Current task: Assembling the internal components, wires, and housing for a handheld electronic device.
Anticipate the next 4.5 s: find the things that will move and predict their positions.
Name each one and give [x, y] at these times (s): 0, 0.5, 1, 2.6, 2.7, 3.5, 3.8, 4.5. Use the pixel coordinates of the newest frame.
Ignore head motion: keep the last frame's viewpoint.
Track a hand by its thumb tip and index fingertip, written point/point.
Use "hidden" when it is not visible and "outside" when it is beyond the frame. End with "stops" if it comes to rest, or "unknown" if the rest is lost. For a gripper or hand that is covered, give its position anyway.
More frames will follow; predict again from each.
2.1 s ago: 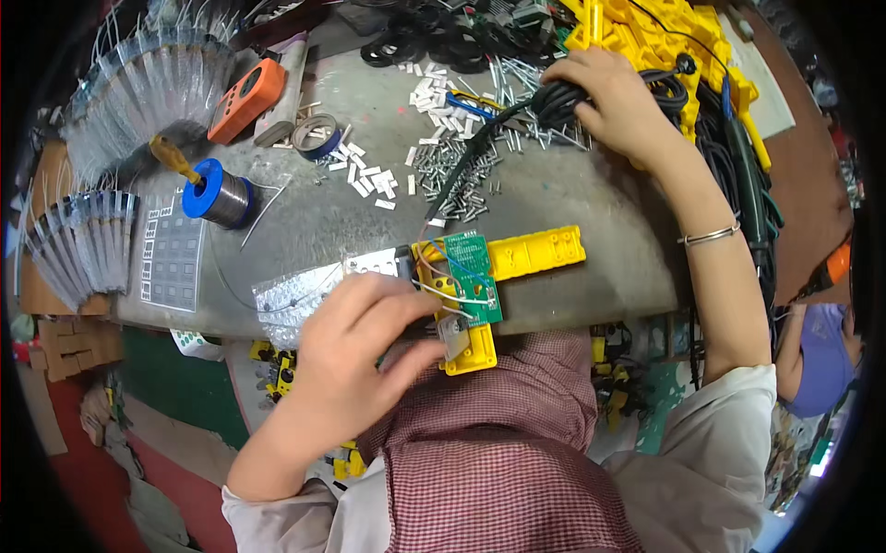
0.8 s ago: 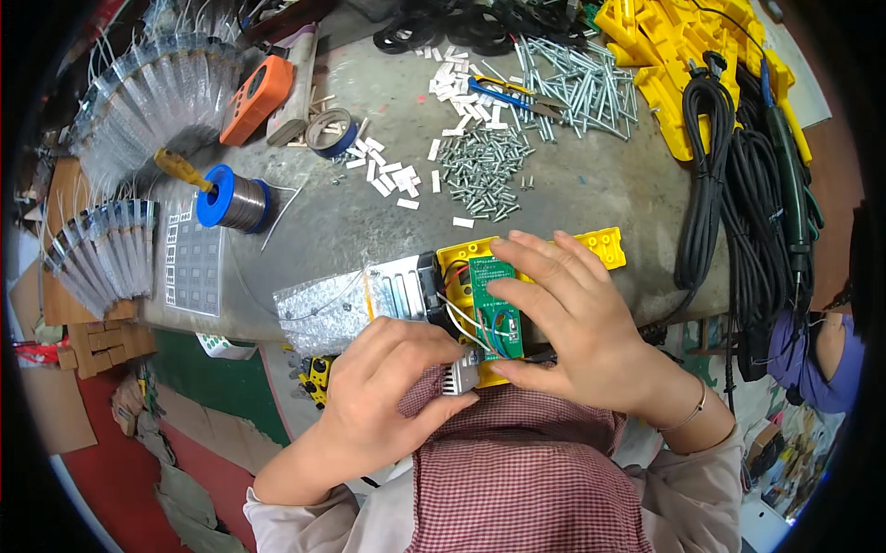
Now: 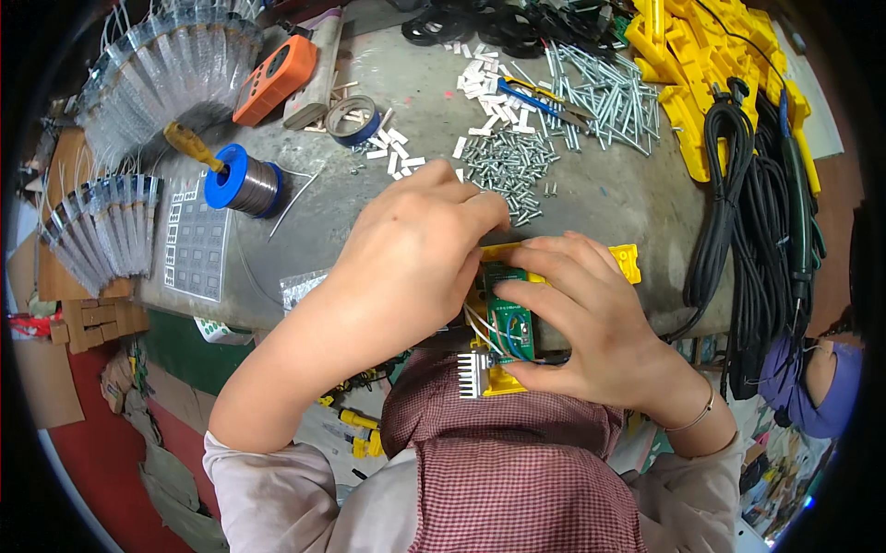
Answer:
yellow tool housing with bubble-wrapped heating plate: [478, 283] [473, 288] [470, 292] [461, 299] [459, 297] [459, 299] [459, 306] [484, 298]
green circuit board with heat sink: [509, 314] [501, 311] [494, 314] [475, 327] [475, 325] [484, 319] [488, 321] [498, 314]
left hand: [463, 244]/[493, 221] [451, 404]/[456, 345] [428, 404]/[450, 356] [403, 409]/[436, 362] [404, 406]/[436, 360] [427, 399]/[446, 360] [437, 399]/[449, 364] [463, 288]/[480, 251]
right hand: [520, 364]/[512, 294] [511, 365]/[503, 292] [510, 369]/[500, 300] [496, 386]/[489, 308] [494, 383]/[486, 309] [542, 332]/[533, 286] [534, 337]/[502, 303] [521, 330]/[542, 290]

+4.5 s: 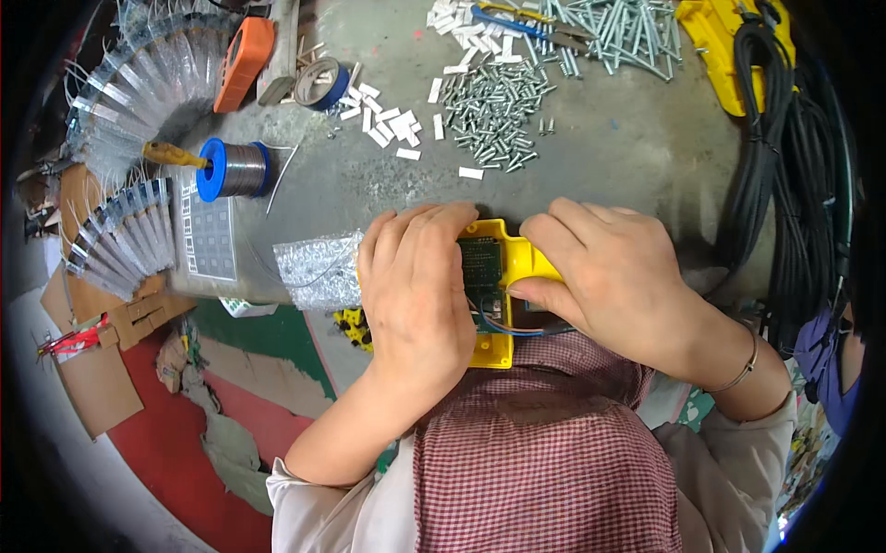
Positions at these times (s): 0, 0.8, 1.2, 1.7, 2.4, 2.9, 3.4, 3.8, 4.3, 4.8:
yellow tool housing with bubble-wrapped heating plate: [468, 263] [453, 237] [441, 257] [441, 257] [441, 257] [441, 257] [441, 257] [441, 257] [460, 222] [476, 232]
green circuit board with heat sink: [483, 281] [476, 256] [472, 277] stops
dark green electric screwdriver: [839, 180] [839, 180] [839, 180] [841, 160] hidden [843, 366] [846, 267] [833, 266] [832, 296] [691, 385]
small silver screw: hidden hidden hidden hidden [408, 246] [426, 229] [383, 259] [458, 250] [545, 259] [481, 300]
left hand: [451, 249]/[465, 207] [428, 208]/[442, 142] [356, 156]/[352, 143] [327, 130]/[324, 124] [381, 242]/[377, 228] [407, 236]/[422, 205] [412, 268]/[371, 242] [455, 314]/[395, 249] [478, 320]/[500, 283] [453, 270]/[500, 237]
right hand: [523, 289]/[544, 246] [510, 219]/[538, 201] [573, 181]/[588, 159] unknown

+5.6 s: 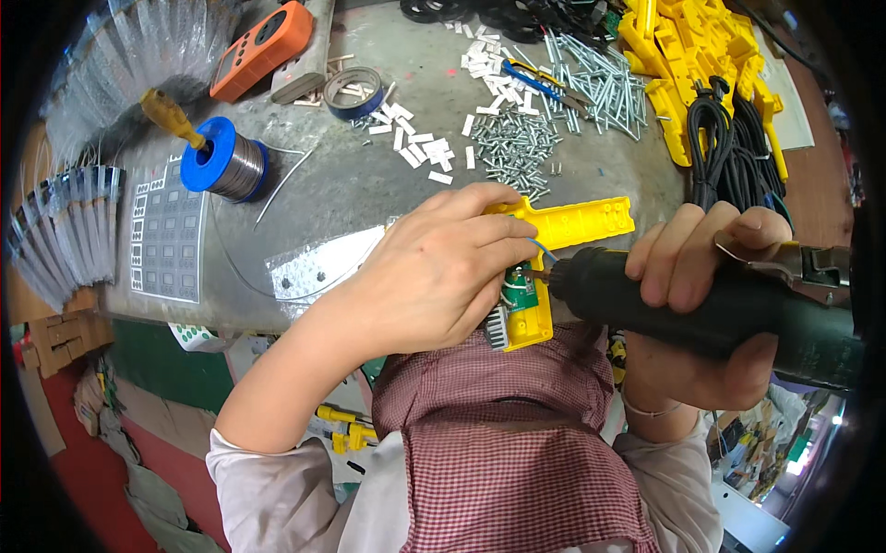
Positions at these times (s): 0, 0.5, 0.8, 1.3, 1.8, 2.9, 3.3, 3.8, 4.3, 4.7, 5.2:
yellow tool housing with bubble-wrapped heating plate: [496, 249] [496, 250] [497, 248] [493, 243] [482, 244] [478, 262] [486, 254] [375, 258] [350, 231] stops
green circuit board with heat sink: [518, 283] [518, 283] [518, 283] [518, 283] [513, 259] hidden hidden hidden hidden hidden hidden
bundled black power cord: [707, 159] [707, 159] [707, 159] [707, 159] [707, 159] [720, 147] [766, 110] hidden outside outside outside
dark green electric screwdriver: [706, 307] [688, 318] [690, 312] [736, 236] [796, 179] [784, 181] [777, 183] hidden hidden hidden hidden
left hand: [484, 276]/[529, 244] [497, 270]/[533, 239] [502, 279]/[532, 247] [484, 271]/[525, 249] [397, 318]/[405, 213] [384, 262]/[375, 260] [393, 254]/[389, 251] [293, 287]/[290, 283] [293, 271]/[273, 243] [297, 276]/[280, 250] [279, 274]/[263, 248]
right hand: [762, 408]/[749, 215] [699, 470]/[683, 202] [688, 480]/[668, 219] [819, 240]/[718, 91] [785, 201]/[802, 181] [746, 68]/[748, 87] unknown

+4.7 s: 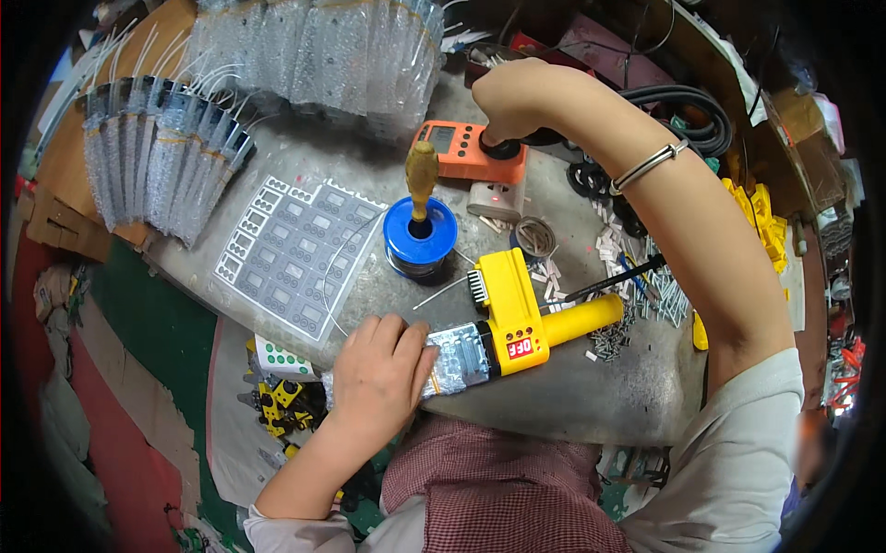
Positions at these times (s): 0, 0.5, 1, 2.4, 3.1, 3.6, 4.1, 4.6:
bundled black power cord: [664, 118] [654, 164] [610, 153] stops
white sheet of green dot stickers: [282, 357] [282, 357] [282, 357] [298, 374] [288, 382] [288, 380] [289, 365] [289, 365]
left hand: [427, 354]/[424, 329] [415, 348]/[414, 323] [490, 384]/[529, 325] [319, 376]/[316, 347] [311, 378]/[307, 356] [309, 378]/[306, 359] [268, 233]/[266, 192] [300, 209]/[294, 187]
right hand: [498, 146]/[508, 119] [483, 131]/[503, 113] [485, 111]/[499, 86] [333, 373]/[331, 362] [329, 342]/[336, 336] [322, 352]/[326, 346] [567, 271]/[565, 267] [549, 293]/[546, 291]

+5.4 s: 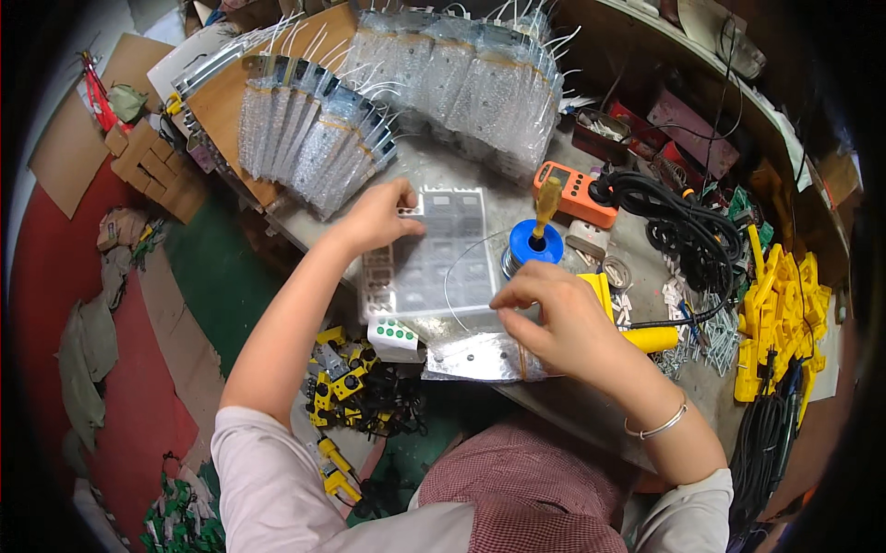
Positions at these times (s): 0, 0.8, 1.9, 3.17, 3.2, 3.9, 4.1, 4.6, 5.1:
yellow tool housing with bubble-wrapped heating plate: [592, 311] [592, 311] [592, 311] [592, 311] [592, 311] [592, 311] [592, 311] [585, 329] [586, 333]
sheet of gray panel labels: [433, 256] [430, 284] [416, 261] stops
gray control panel label: hidden [448, 218] [608, 321] [597, 353] [597, 353] [595, 354] stops
left hand: [416, 240]/[408, 208] [435, 233]/[443, 182] [602, 336]/[604, 322] [550, 385]/[574, 360] [550, 385]/[574, 361] [548, 393]/[584, 367] [560, 389]/[582, 366] [542, 394]/[580, 364] [540, 392]/[579, 363]
right hand: [508, 318]/[505, 307] [460, 231]/[462, 222] [628, 330]/[625, 330] [614, 351]/[613, 366] [614, 350]/[613, 365] [609, 356]/[613, 365] [609, 358]/[618, 364] [608, 342]/[627, 332] [602, 345]/[621, 331]

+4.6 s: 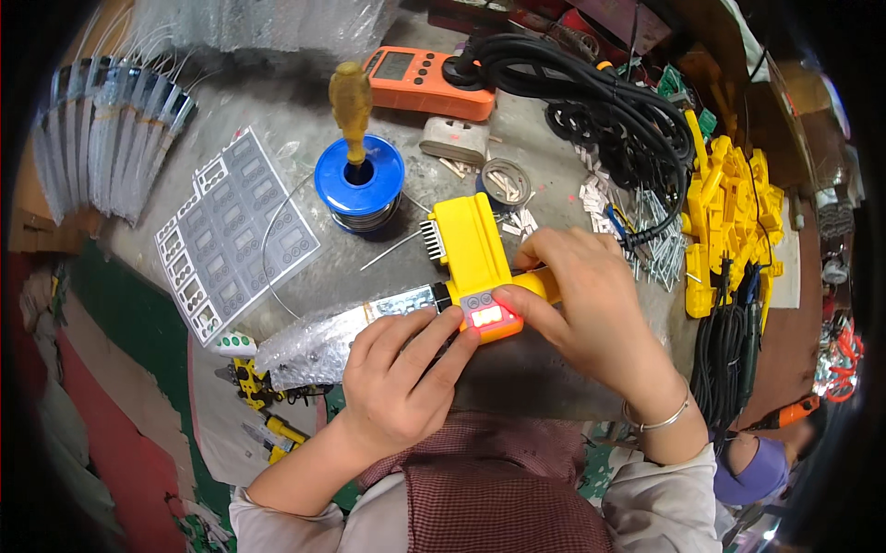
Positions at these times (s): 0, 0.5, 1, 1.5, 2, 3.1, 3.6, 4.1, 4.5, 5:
yellow tool housing with bubble-wrapped heating plate: [461, 299] [456, 299] [455, 298] [456, 303] [451, 300] [446, 299] [442, 297] [441, 313] [481, 372] [513, 350]
green circuit board with heat sink: hidden hidden hidden hidden hidden hidden hidden hidden [513, 389] [545, 371]
bundled black power cord: [588, 80] [588, 80] [588, 80] [588, 80] [588, 80] [588, 80] [588, 80] [624, 117] [716, 133] [714, 283]
left hand: [434, 369]/[471, 332] [430, 369]/[470, 332] [446, 362]/[471, 315] [466, 352]/[474, 302] [464, 352]/[466, 302] [457, 350]/[479, 303] [446, 347]/[478, 299] [404, 372]/[389, 286] [410, 399]/[437, 368] [443, 393]/[490, 356]
right hand: [508, 291]/[535, 272] [500, 295]/[528, 269] [501, 292]/[524, 268] [501, 294]/[523, 273] [501, 291]/[524, 270] [508, 272]/[501, 258] [509, 270]/[504, 261] [459, 88]/[465, 70] outside [764, 227]/[773, 221]

